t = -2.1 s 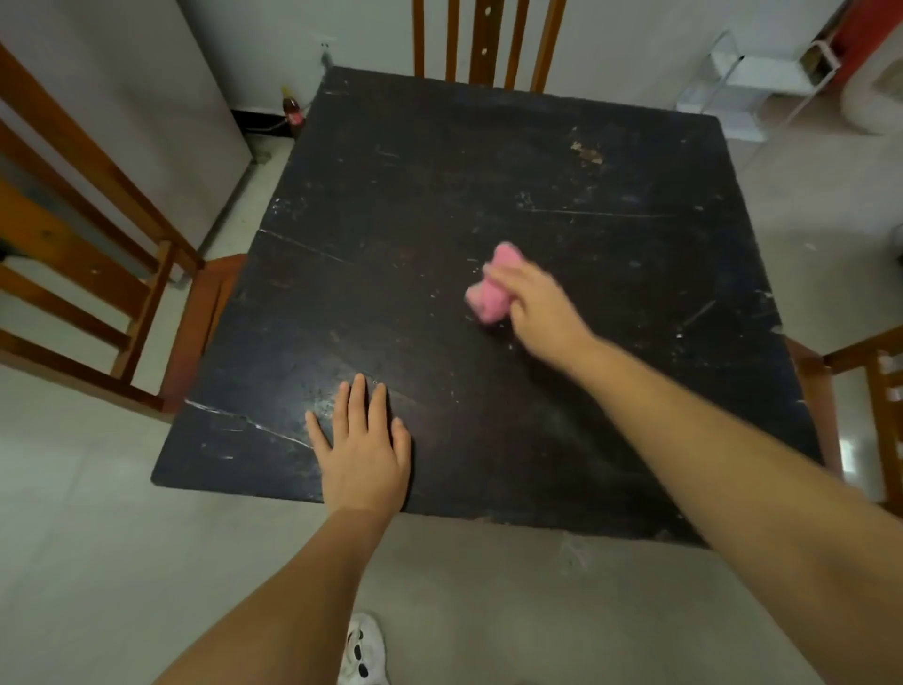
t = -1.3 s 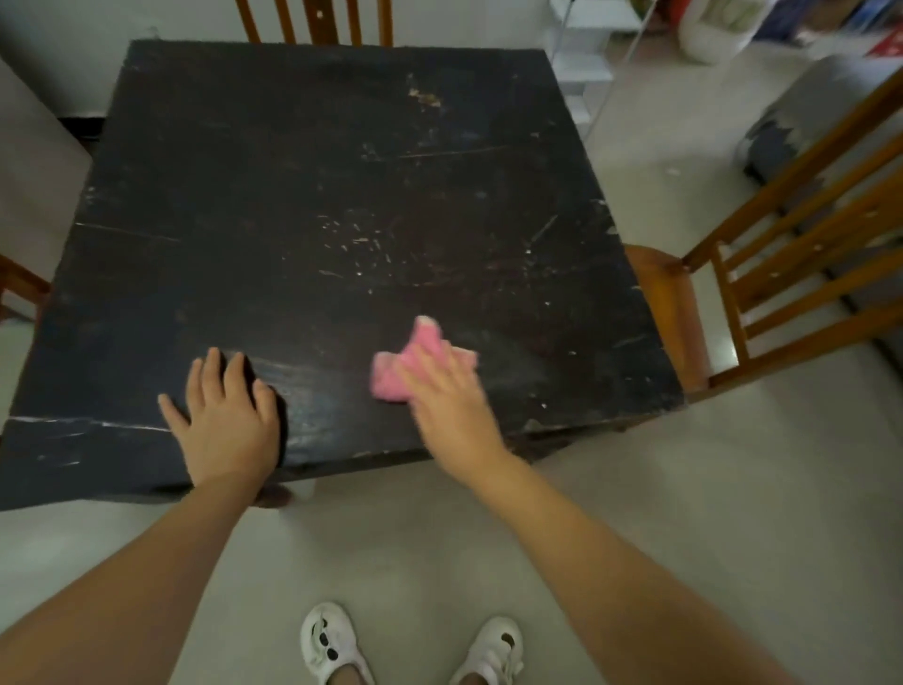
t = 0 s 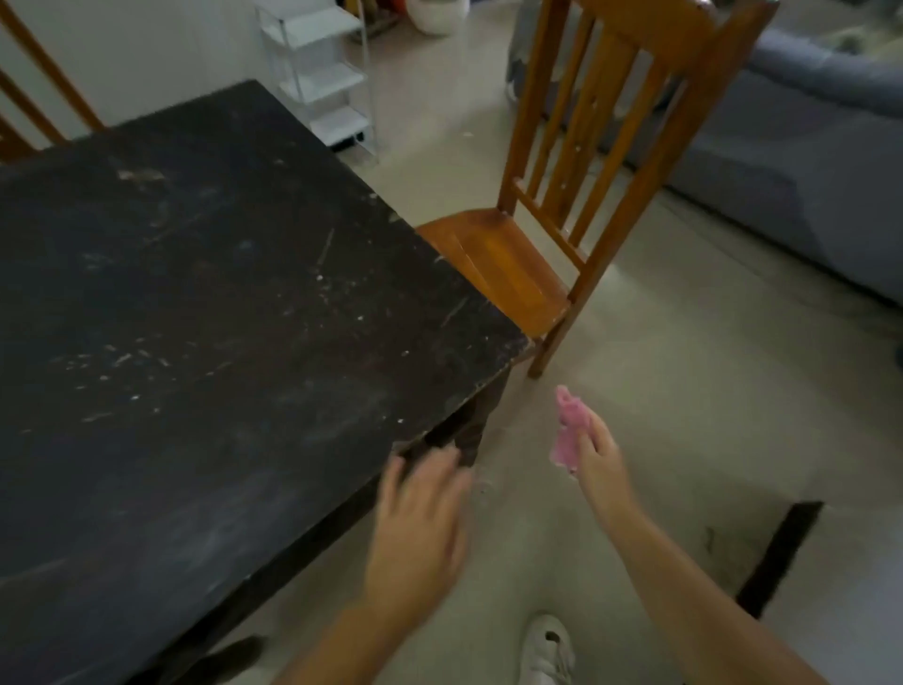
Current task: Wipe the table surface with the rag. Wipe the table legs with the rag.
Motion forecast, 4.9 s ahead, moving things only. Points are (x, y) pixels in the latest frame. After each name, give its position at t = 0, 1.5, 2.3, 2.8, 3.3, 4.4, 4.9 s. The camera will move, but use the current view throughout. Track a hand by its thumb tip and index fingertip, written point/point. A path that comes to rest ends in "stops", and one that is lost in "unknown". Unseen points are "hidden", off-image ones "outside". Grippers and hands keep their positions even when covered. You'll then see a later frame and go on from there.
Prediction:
pink rag: (569, 429) (484, 441) (471, 440) (448, 438) (474, 484) (483, 437) (473, 439)
left hand: (463, 519)/(470, 471) (493, 416)/(470, 384) (487, 418)/(472, 390) stops
right hand: (571, 410)/(559, 392) (483, 427)/(474, 426) (454, 454)/(454, 438) (456, 465)/(455, 447) (467, 479)/(463, 476) (488, 439)/(485, 415) (481, 438)/(487, 418)

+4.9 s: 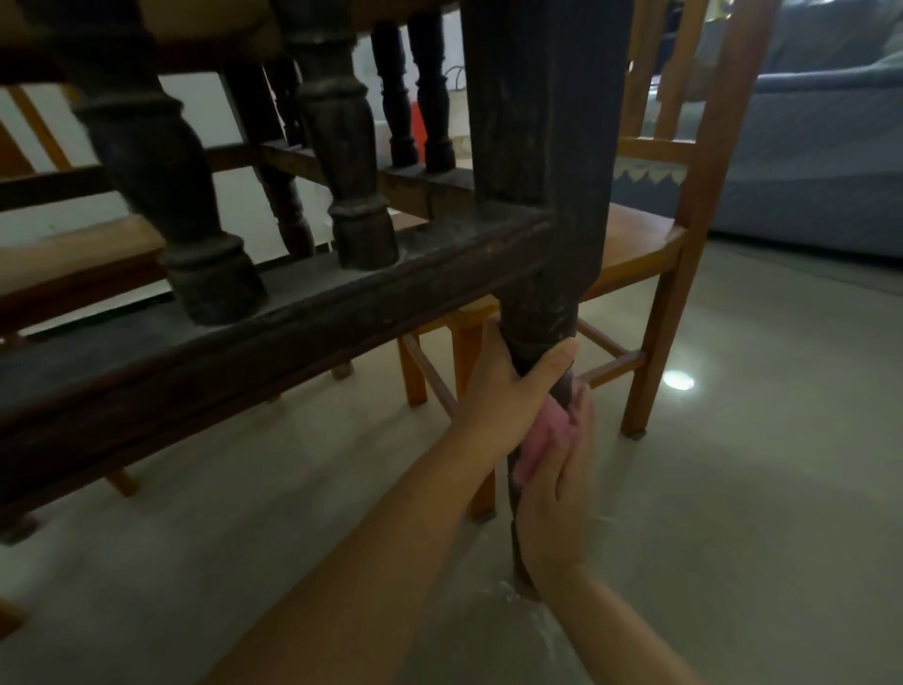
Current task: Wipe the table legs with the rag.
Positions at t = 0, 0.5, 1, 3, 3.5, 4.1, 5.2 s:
pink rag: (545, 438) (573, 404) (550, 537) hidden hidden hidden hidden
right hand: (564, 424)/(572, 394) (561, 364)/(544, 373) (573, 513)/(552, 512) unknown

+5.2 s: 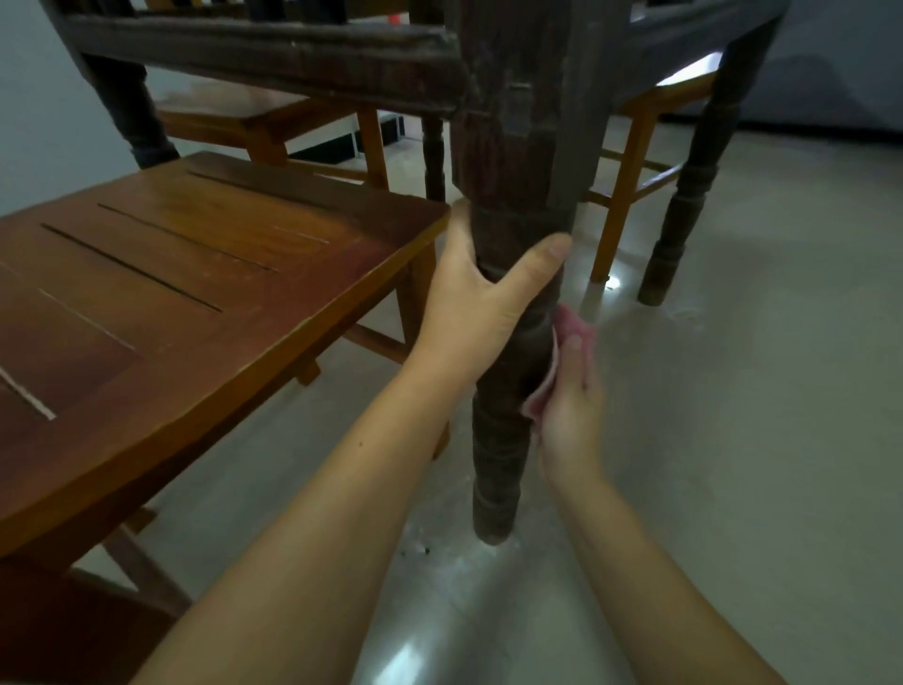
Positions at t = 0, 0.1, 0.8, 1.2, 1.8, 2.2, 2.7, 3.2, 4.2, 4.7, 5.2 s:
pink rag: (559, 356) (546, 395) (475, 464) (502, 470) (560, 482) (522, 508) (525, 501) (546, 425) hidden hidden hidden
left hand: (568, 239)/(530, 189) (570, 241)/(530, 185) (561, 240)/(514, 172) (559, 242)/(499, 175) (554, 304)/(482, 227) (543, 306)/(482, 231) (548, 305)/(476, 226) (550, 300)/(478, 221) unknown
right hand: (561, 332)/(542, 313) (544, 381)/(540, 350) (460, 473)/(443, 481) unknown

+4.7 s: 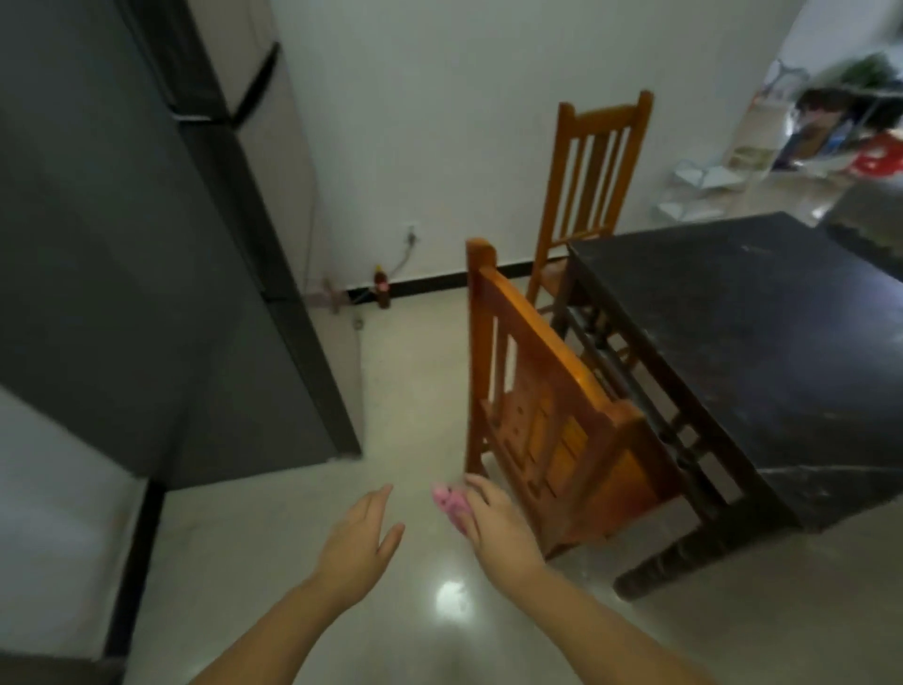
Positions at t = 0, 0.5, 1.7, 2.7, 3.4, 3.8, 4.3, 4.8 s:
pink rag: (453, 504) (394, 221) (542, 190) (612, 184) (524, 313) (540, 331) (534, 372) (535, 377)
left hand: (407, 521)/(388, 479) (352, 230)/(341, 203) (518, 182)/(526, 177) (603, 189)/(620, 195) (544, 298)/(562, 304) (549, 329)/(565, 324) stops
right hand: (465, 499)/(453, 489) (386, 206)/(388, 217) (541, 183)/(545, 185) (629, 172)/(613, 189) (531, 314)/(533, 320) (544, 329)/(554, 333) (540, 373)/(550, 379) (544, 377)/(551, 378)

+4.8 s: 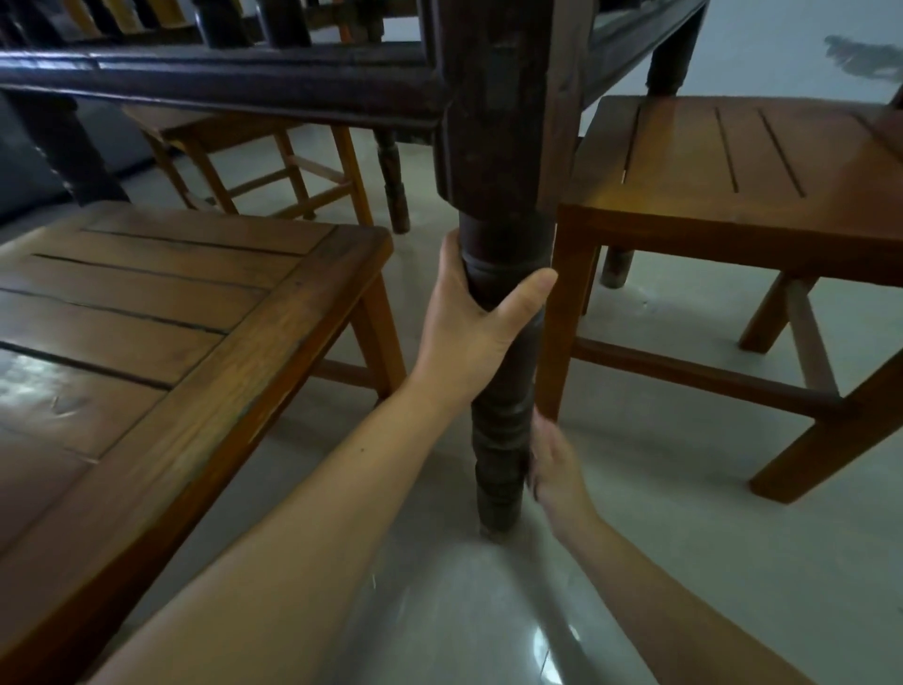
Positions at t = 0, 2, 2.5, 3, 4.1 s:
pink rag: (535, 449) hidden hidden (481, 515) (539, 383)

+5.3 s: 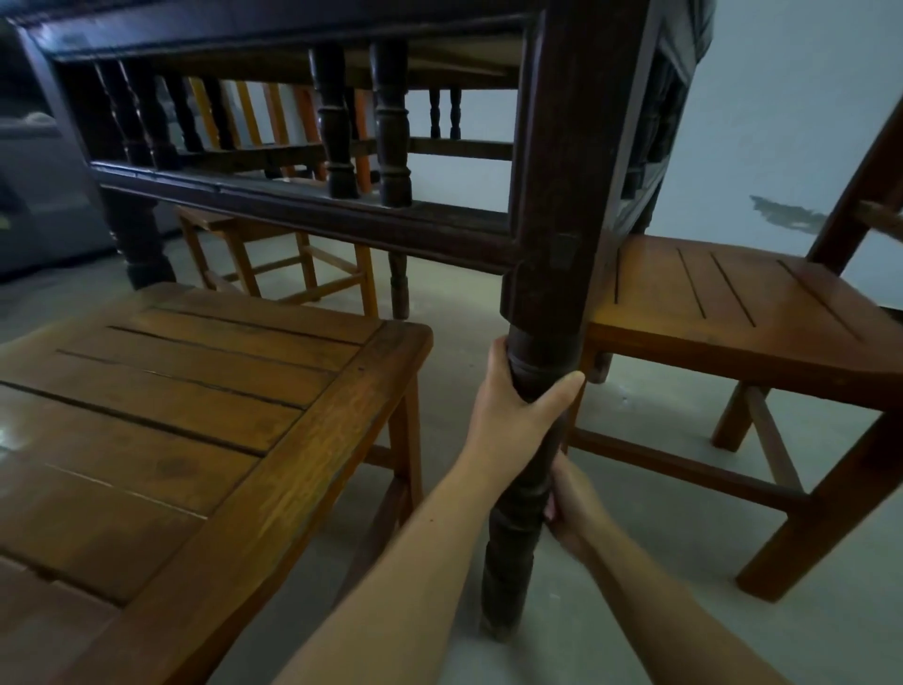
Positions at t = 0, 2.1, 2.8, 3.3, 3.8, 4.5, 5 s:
pink rag: (550, 506) hidden hidden outside outside outside outside

